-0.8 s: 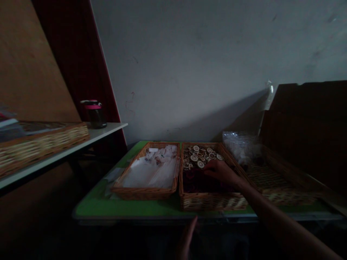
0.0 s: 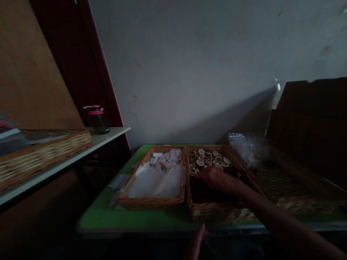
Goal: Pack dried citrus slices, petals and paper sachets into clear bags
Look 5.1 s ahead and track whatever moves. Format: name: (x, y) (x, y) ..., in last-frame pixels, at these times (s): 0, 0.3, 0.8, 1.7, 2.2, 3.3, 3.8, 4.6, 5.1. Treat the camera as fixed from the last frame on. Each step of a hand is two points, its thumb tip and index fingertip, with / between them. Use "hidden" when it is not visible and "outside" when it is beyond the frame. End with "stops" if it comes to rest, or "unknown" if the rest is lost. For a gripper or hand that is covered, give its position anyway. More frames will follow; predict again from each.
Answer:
clear plastic zip bag: hidden (197, 226) (186, 189) (204, 198) (203, 199) (195, 193) (195, 197) (191, 195) (192, 199)
dried purple petal: hidden (202, 176) (209, 171) (204, 182) hidden hidden hidden hidden hidden
dried citrus slice: hidden hidden hidden hidden hidden (219, 170) (219, 171) (219, 168) (196, 181)
left hand: (207, 232)/(210, 232) (196, 196)/(207, 209) (197, 200)/(177, 162) (205, 209)/(195, 168) (203, 208)/(194, 168) (203, 207)/(190, 165) (198, 209)/(191, 169) (191, 212)/(185, 168) (194, 209)/(179, 165)
right hand: (203, 180)/(198, 183) (206, 171)/(202, 173) (213, 165)/(213, 171) (211, 188)/(202, 182) (209, 186)/(195, 180) (219, 159)/(217, 158) (219, 168)/(219, 170) (217, 165)/(213, 164) (192, 173)/(189, 174)

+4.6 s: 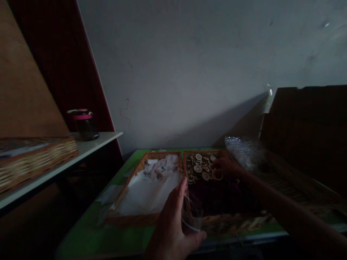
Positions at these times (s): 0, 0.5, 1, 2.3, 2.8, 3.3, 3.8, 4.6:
clear plastic zip bag: (192, 212) (194, 217) (192, 219) (180, 215) (154, 201) (174, 204) (186, 213) (240, 247)
dried citrus slice: (217, 174) (197, 194) hidden hidden hidden hidden hidden (235, 258)
white paper sachet: hidden hidden hidden (165, 161) (152, 188) (173, 204) (186, 215) (241, 239)
left hand: (192, 231)/(185, 181) (195, 226)/(179, 178) (200, 239)/(180, 181) (177, 222)/(165, 180) (159, 199)/(128, 178) (172, 200)/(157, 177) (184, 209)/(172, 184) (227, 220)/(221, 216)
right hand: (216, 172)/(212, 170) (193, 187)/(189, 187) (182, 171)/(186, 177) (169, 159)/(172, 162) (153, 183)/(156, 175) (169, 189)/(172, 190) (182, 201)/(179, 191) (242, 211)/(235, 201)

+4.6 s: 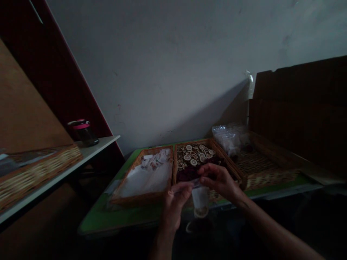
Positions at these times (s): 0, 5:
clear plastic zip bag: (198, 202) (247, 143)
left hand: (190, 187)/(190, 186) (152, 195)/(153, 185)

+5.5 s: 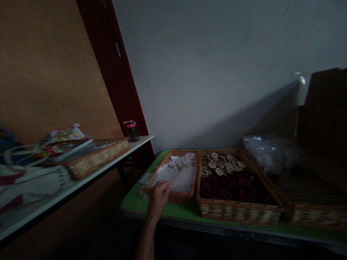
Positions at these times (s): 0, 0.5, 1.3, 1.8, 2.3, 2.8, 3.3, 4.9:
clear plastic zip bag: (176, 181) (186, 202) (229, 244) (224, 249) (225, 259) outside outside hidden
left hand: (169, 185)/(172, 186) (187, 225)/(192, 218) outside/(226, 252) (226, 247)/(220, 246) (216, 245)/(217, 249) outside outside outside/(233, 254)

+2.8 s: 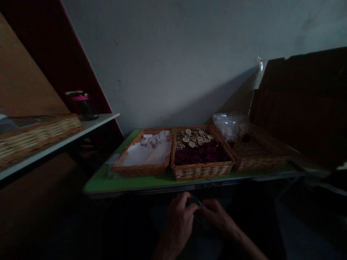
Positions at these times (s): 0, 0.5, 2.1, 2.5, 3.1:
left hand: (186, 212)/(197, 210) (194, 216)/(195, 218) (200, 211)/(199, 201) unknown
right hand: (197, 206)/(204, 215) (206, 221)/(200, 206) (211, 157)/(208, 151) (210, 153)/(210, 154) (209, 142)/(212, 147)

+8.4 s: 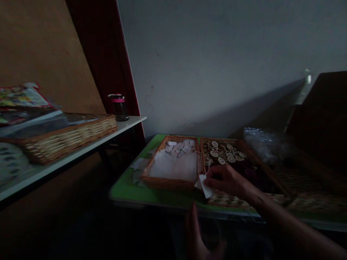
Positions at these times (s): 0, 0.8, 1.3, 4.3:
clear plastic zip bag: hidden (226, 233) (242, 235) hidden
white paper sachet: (204, 186) (225, 220) (243, 248) hidden
right hand: (206, 182)/(208, 185) (235, 241)/(228, 213) (262, 218)/(254, 218) unknown

